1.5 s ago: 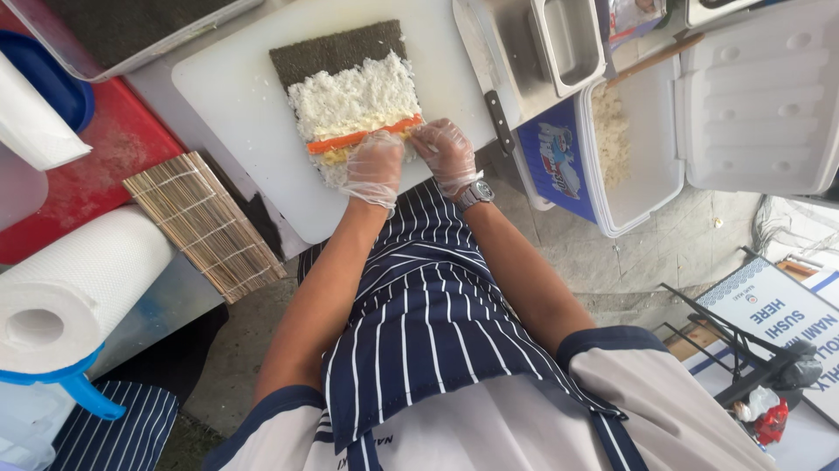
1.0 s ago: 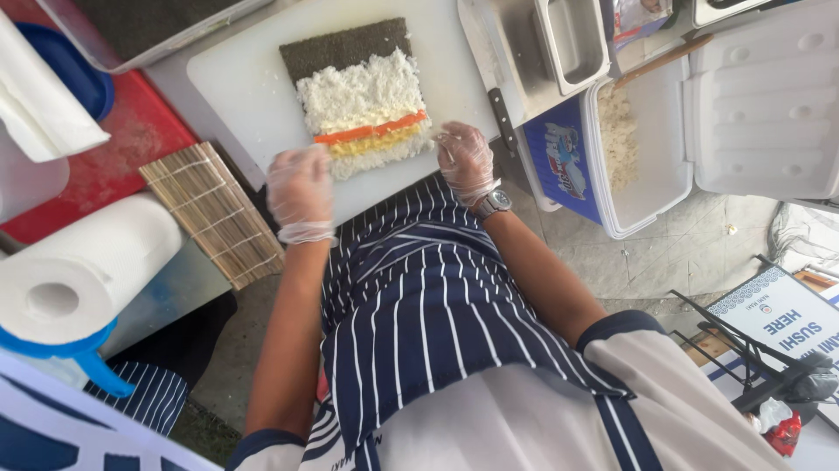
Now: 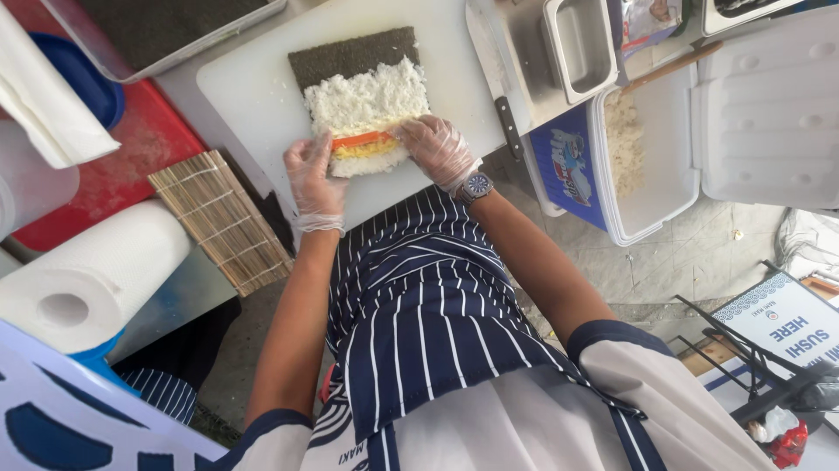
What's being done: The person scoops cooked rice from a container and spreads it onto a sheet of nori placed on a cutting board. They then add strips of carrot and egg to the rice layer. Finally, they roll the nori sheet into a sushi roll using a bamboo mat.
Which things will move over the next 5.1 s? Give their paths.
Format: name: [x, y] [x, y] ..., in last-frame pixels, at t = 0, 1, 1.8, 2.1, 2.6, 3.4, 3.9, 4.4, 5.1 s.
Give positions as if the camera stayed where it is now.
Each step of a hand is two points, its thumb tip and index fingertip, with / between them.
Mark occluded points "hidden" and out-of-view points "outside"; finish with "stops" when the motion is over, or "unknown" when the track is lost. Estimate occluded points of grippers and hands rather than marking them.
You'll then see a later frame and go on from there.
nori sushi roll with rice and fillings: [362, 102] [365, 89] [368, 84] [370, 79] [371, 76] [369, 80] [372, 104] [373, 104] [371, 118]
left hand: [344, 171]/[333, 134] [371, 126]/[339, 124] [374, 135]/[364, 108] [385, 137]/[367, 100] [385, 125]/[370, 97] [381, 122]/[361, 88] [380, 146]/[359, 115] [393, 162]/[387, 124] [410, 171]/[397, 134]
right hand: [414, 153]/[398, 131] [406, 132]/[402, 109] [383, 147]/[385, 107] [390, 136]/[393, 96] [392, 131]/[395, 84] [378, 131]/[386, 85] [393, 143]/[399, 96] [399, 154]/[393, 100] [323, 118]/[353, 92]

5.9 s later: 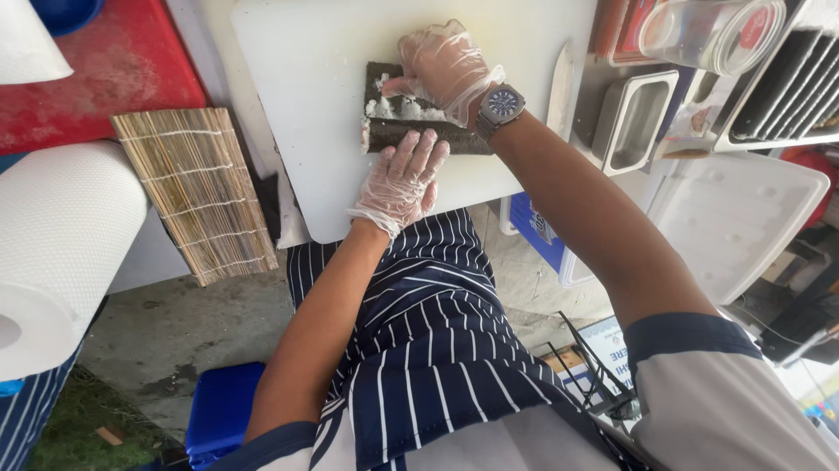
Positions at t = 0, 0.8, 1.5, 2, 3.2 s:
nori sushi roll with rice and fillings: [422, 118] [405, 105] [415, 103] [416, 102] [423, 111]
right hand: [383, 94]/[415, 64] [361, 47]/[406, 36] [399, 98]/[435, 74] [408, 98]/[434, 61] [421, 83]/[452, 76]

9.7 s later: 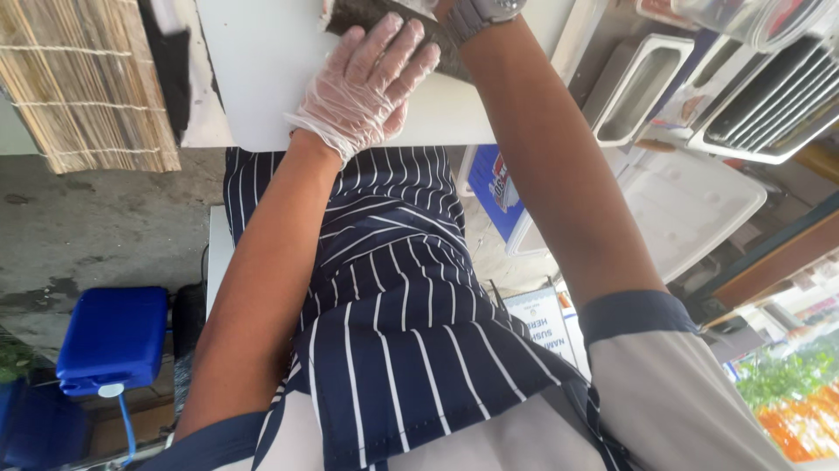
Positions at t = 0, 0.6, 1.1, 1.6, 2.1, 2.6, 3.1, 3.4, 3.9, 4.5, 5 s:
nori sushi roll with rice and fillings: [400, 24] [410, 19] [413, 22] outside outside stops
steel pan of fried shrimp: hidden outside outside outside outside outside outside [272, 301] outside outside outside
left hand: [392, 94]/[425, 56] [389, 87]/[422, 46] [380, 89]/[416, 51] [397, 70]/[434, 20] [136, 249]/[156, 232] outside [78, 333]/[59, 328] [251, 336]/[251, 319] outside [824, 262]/[736, 185] outside/[788, 174]

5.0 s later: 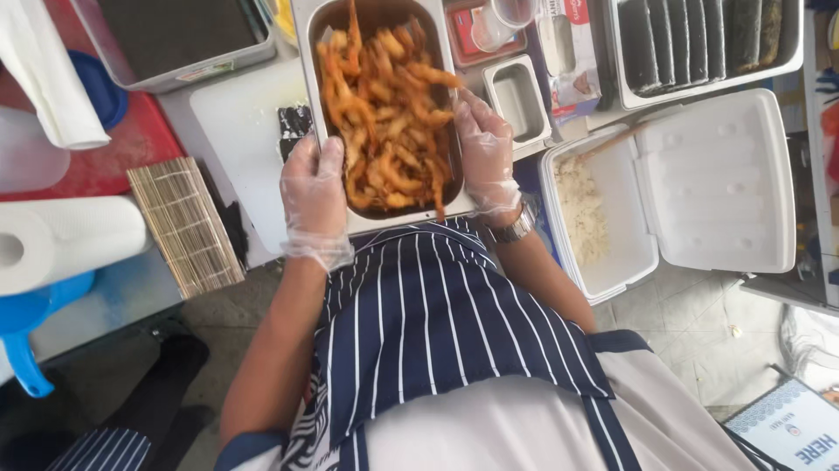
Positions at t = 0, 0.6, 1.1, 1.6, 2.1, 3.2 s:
steel pan of fried shrimp: [383, 107] [410, 101] [386, 5] outside [270, 30] outside
left hand: [336, 155]/[339, 151] [363, 134]/[362, 137] [364, 90]/[370, 74] [342, 10]/outside [251, 58]/[255, 53] outside
right hand: [465, 115]/[462, 98] [478, 95]/[476, 82] [520, 115]/[487, 101] [511, 59]/[489, 58] outside outside

